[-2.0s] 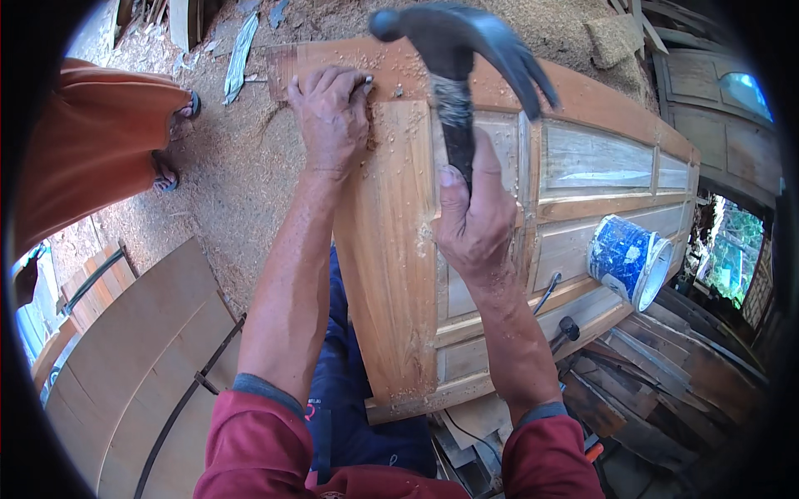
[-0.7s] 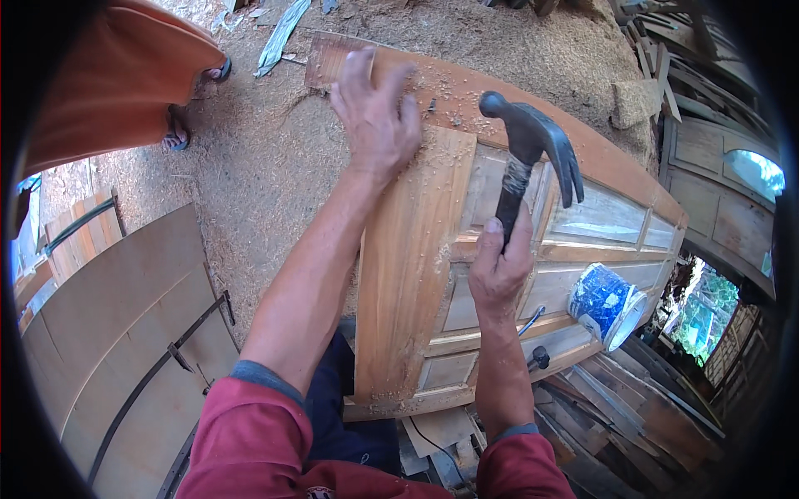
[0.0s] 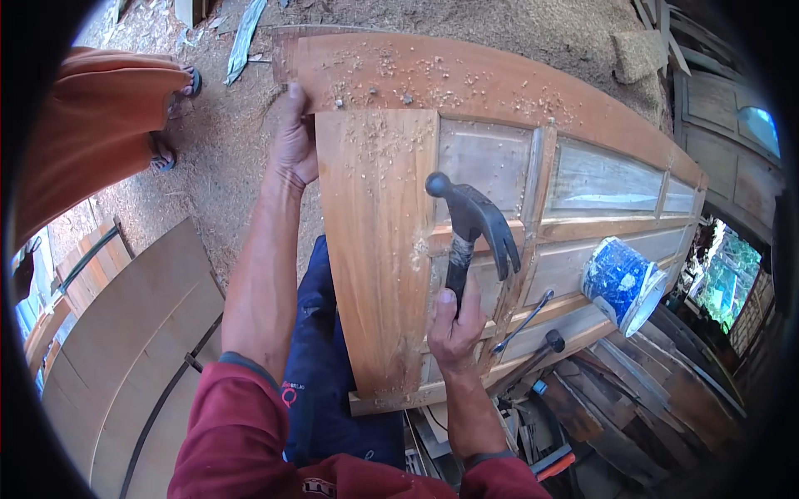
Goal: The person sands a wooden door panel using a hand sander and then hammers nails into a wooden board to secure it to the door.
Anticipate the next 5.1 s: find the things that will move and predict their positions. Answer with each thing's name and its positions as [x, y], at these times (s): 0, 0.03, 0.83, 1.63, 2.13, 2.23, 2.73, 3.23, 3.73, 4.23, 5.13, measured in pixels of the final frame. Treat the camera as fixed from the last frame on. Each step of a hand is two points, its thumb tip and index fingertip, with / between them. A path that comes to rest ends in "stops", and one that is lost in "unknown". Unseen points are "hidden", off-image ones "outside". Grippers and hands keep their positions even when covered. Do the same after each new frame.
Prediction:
claw hammer: [462, 247] [460, 240] [516, 194] [487, 147] [437, 123] [493, 139] [426, 121] [448, 236] [426, 358] [395, 407] [382, 402]
left hand: [291, 79]/[342, 78] [291, 80]/[343, 80] [319, 83]/[349, 80] [316, 85]/[349, 79] [319, 77]/[352, 75] [318, 85]/[355, 81] [319, 87]/[348, 83] [307, 90]/[342, 85] [273, 85]/[304, 81] [638, 293]/[648, 294] [607, 250]/[603, 248]
right hand: [447, 287]/[462, 260] [446, 282]/[463, 254] [454, 220]/[489, 189] [439, 209]/[480, 171] [434, 183]/[458, 139] [450, 201]/[492, 161] [424, 189]/[447, 148] [432, 288]/[451, 259] [418, 385]/[430, 367] [381, 424]/[388, 416] [361, 413]/[363, 405]

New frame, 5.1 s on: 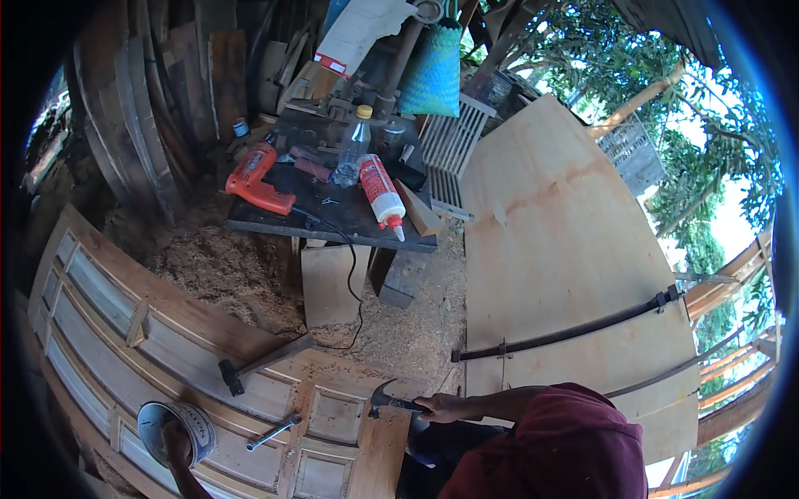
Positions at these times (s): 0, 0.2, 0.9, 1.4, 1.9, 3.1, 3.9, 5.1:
claw hammer: [399, 403] [400, 400] [471, 378] [487, 404] [479, 400] [441, 377] [424, 380] [433, 380]
small wooden peg: hidden hidden hidden [361, 422] [377, 397] [386, 391] stops
left hand: [179, 429]/[178, 423] [176, 436]/[173, 431] [384, 441]/[384, 443] [372, 409]/[367, 410] [384, 395]/[379, 393] [389, 395]/[385, 392] [392, 395]/[388, 391] [382, 420]/[385, 406]
right hand: [419, 420]/[414, 403] [421, 413]/[413, 395] [483, 389]/[477, 378] [492, 414]/[493, 412] [483, 413]/[483, 410] [448, 397]/[443, 383] [439, 393]/[432, 380] [442, 398]/[435, 387]

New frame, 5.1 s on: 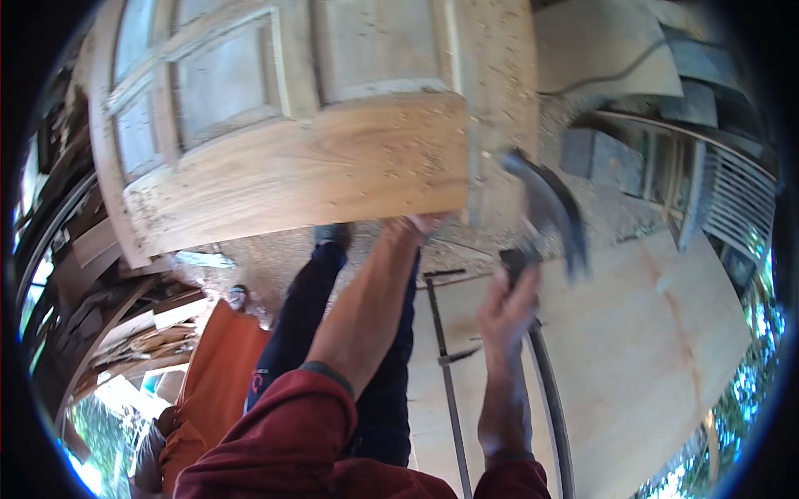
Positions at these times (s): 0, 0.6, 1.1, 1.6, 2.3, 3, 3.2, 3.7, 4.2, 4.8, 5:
claw hammer: [527, 243] [530, 250] [570, 267] [442, 358] [255, 284] [230, 283] [245, 288] [263, 304] [257, 315] [200, 161] [200, 161]
left hand: [401, 160]/[434, 158] [381, 170]/[413, 158] [392, 158]/[428, 144] [219, 273]/[234, 265] [144, 200]/[169, 187] [135, 210]/[156, 199] [134, 210]/[157, 200] [131, 210]/[158, 200] [133, 212]/[158, 206] [134, 214]/[160, 205] [144, 219]/[165, 211]
right hand: [488, 270]/[510, 249] [511, 274]/[541, 256] [526, 291]/[556, 272] [438, 386]/[441, 364] [264, 329]/[280, 306] [237, 324]/[254, 302] [251, 331]/[270, 308] [267, 345]/[289, 318] [262, 351]/[281, 320] unknown

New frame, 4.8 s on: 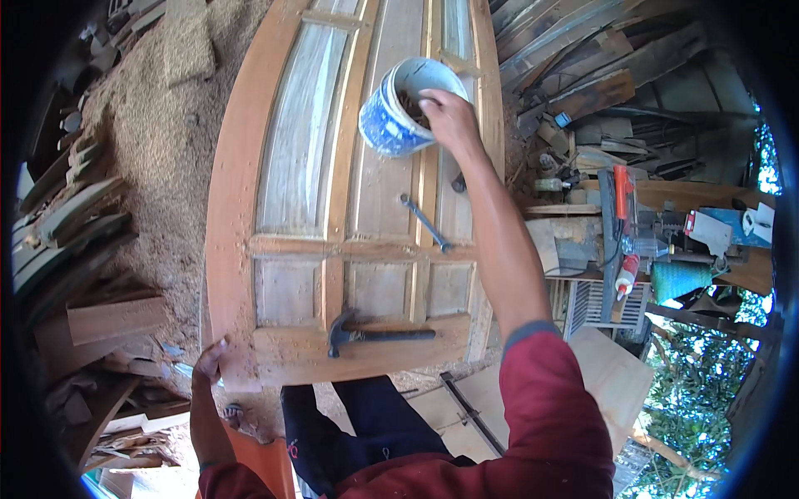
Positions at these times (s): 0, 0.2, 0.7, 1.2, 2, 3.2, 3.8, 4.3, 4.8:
left hand: [224, 342]/[238, 337] [221, 345]/[228, 339] [219, 348]/[226, 340] [222, 335]/[240, 326] [221, 333]/[231, 321] [217, 323]/[237, 307] unknown
right hand: [426, 100]/[425, 94] [409, 113]/[412, 110] [413, 111]/[405, 108] [422, 206]/[410, 197] [293, 332]/[278, 328] [255, 311]/[243, 304] [266, 321]/[247, 323] [255, 348]/[248, 345] [381, 335]/[389, 322]

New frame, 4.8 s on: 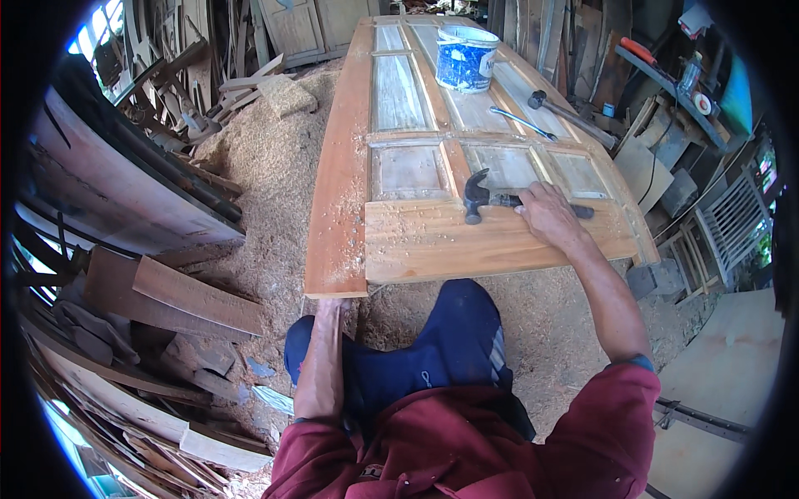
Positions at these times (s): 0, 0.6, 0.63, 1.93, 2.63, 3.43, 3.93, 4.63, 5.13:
claw hammer: [507, 200] [405, 324] [396, 322] [361, 321] [348, 324] [356, 303] [380, 307] [351, 308] [347, 312]
right hand: [521, 207]/[522, 191] [399, 321]/[400, 325] [391, 318]/[391, 322] [366, 309]/[347, 314] [365, 309]/[347, 318] [376, 287]/[365, 291] [397, 297]/[384, 298] [361, 306]/[350, 311] [358, 312]/[348, 317]

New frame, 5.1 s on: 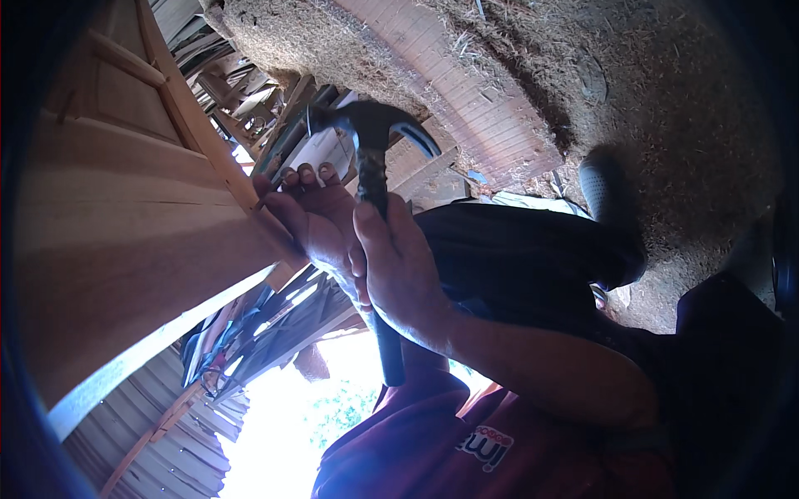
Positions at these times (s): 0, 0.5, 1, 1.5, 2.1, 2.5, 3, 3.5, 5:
claw hammer: [372, 185] [393, 159] [399, 152] [369, 185] [396, 141] [390, 147] [401, 141] [397, 144] [385, 172]
left hand: [267, 210]/[255, 182] [258, 217]/[247, 187] [266, 223]/[249, 188] [267, 223]/[251, 192] [265, 224]/[250, 192] [268, 222]/[255, 194] [266, 211]/[254, 187] [270, 219]/[261, 196] [264, 215]/[255, 198]
right hand: [357, 204]/[357, 223] [377, 178]/[377, 198] [380, 173]/[381, 194] [356, 202]/[362, 220] [372, 159]/[377, 181] [368, 160]/[375, 185] [376, 157]/[384, 179] [371, 159]/[379, 181] [365, 208]/[371, 219]

